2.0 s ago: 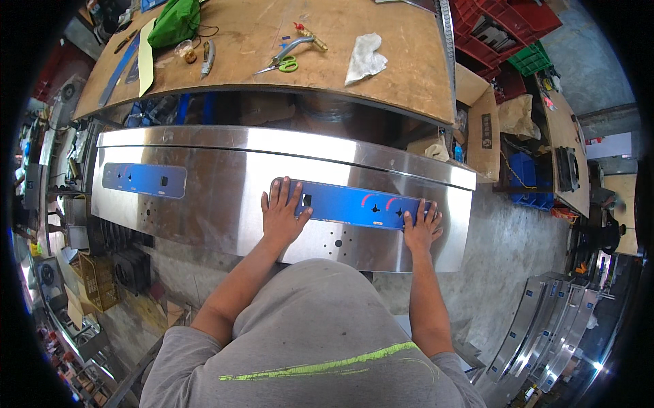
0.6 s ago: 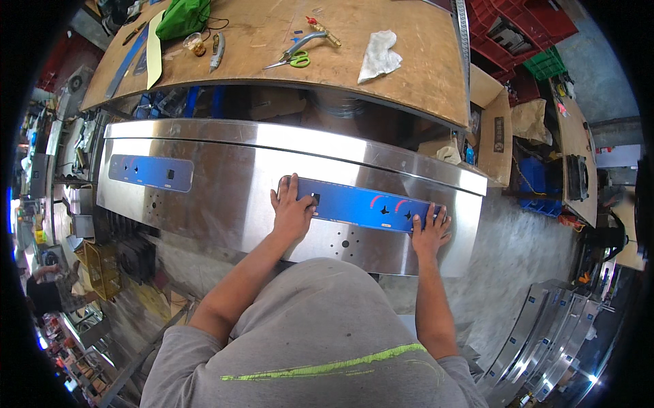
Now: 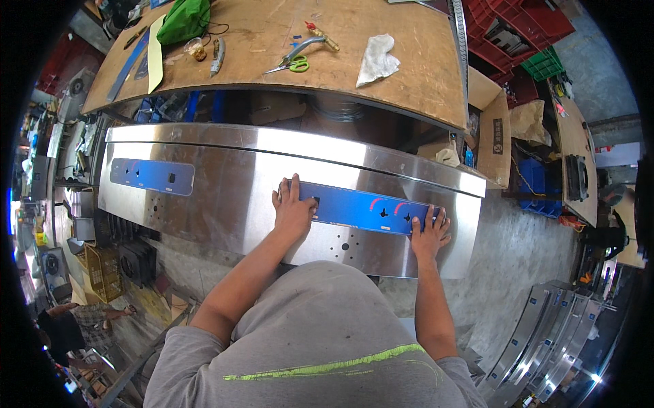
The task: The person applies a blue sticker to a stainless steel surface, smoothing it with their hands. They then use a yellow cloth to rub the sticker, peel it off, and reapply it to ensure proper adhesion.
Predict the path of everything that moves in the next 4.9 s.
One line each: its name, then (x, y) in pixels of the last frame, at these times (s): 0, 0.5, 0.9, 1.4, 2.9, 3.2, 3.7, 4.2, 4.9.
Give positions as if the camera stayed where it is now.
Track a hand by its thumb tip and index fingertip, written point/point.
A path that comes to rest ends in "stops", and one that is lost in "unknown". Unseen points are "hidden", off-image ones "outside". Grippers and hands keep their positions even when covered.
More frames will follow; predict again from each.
left hand: (312, 211)/(314, 208) (312, 210)/(314, 197) (314, 213)/(316, 197) (313, 213)/(319, 199) (329, 211)/(325, 177) (329, 211)/(317, 170) (351, 210)/(321, 169) (345, 218)/(358, 204) (360, 213)/(362, 207)

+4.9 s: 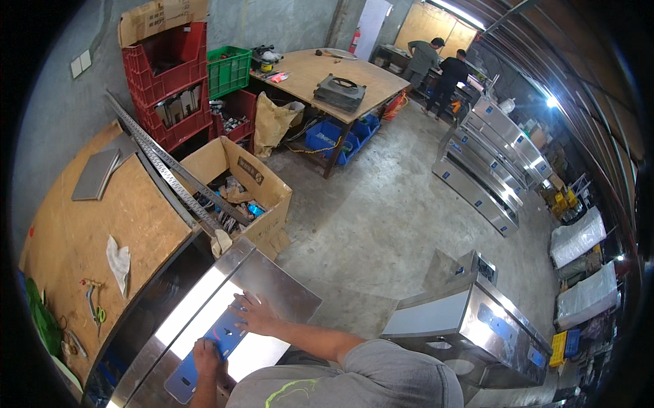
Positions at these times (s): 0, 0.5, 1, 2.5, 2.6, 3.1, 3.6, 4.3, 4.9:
left hand: (217, 348)/(214, 343) (223, 342)/(215, 332) (228, 341)/(218, 328) (232, 340)/(224, 327) (231, 339)/(223, 326) (230, 337)/(222, 324) (235, 335)/(233, 322) (249, 321)/(237, 315) (242, 309)/(235, 311)
right hand: (238, 326)/(232, 307) (239, 324)/(233, 305) (241, 322)/(233, 303) (248, 343)/(236, 325) (247, 342)/(235, 323) (246, 335)/(237, 318) (252, 304)/(255, 292) (252, 302)/(254, 291) (238, 304)/(240, 305)

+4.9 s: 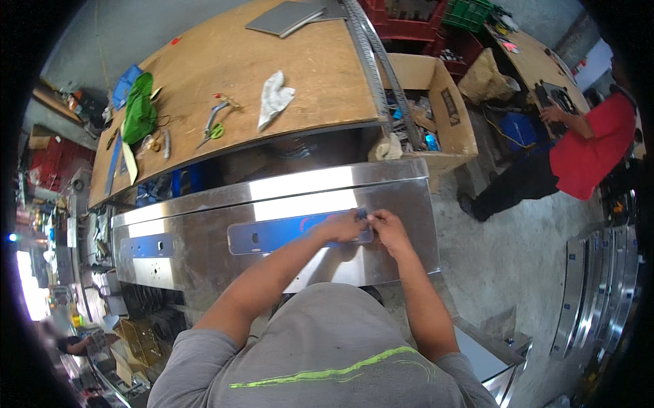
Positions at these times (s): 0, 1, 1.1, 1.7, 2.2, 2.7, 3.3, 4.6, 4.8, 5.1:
left hand: (369, 224)/(358, 219) (356, 228)/(348, 230) (356, 228)/(348, 230) (355, 229)/(351, 228) (355, 229)/(348, 230) (355, 230)/(348, 230) (352, 231)/(346, 232) stops
right hand: (369, 216)/(369, 218) (355, 221)/(354, 225) (355, 223)/(354, 226) (355, 226)/(355, 229) (355, 226)/(354, 229) (354, 226)/(354, 229) stops

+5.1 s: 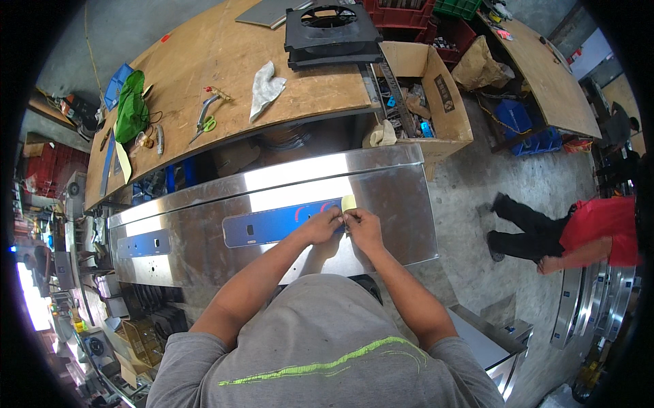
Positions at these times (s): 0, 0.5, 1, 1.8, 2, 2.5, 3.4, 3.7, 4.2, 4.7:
left hand: (343, 219)/(341, 221) (343, 221)/(340, 222) (342, 221)/(339, 222) (341, 220)/(339, 221) (341, 220)/(339, 222) (341, 219)/(338, 222) (341, 219)/(339, 221) (341, 219)/(339, 220) (335, 220)/(336, 215) (325, 223)/(330, 220)

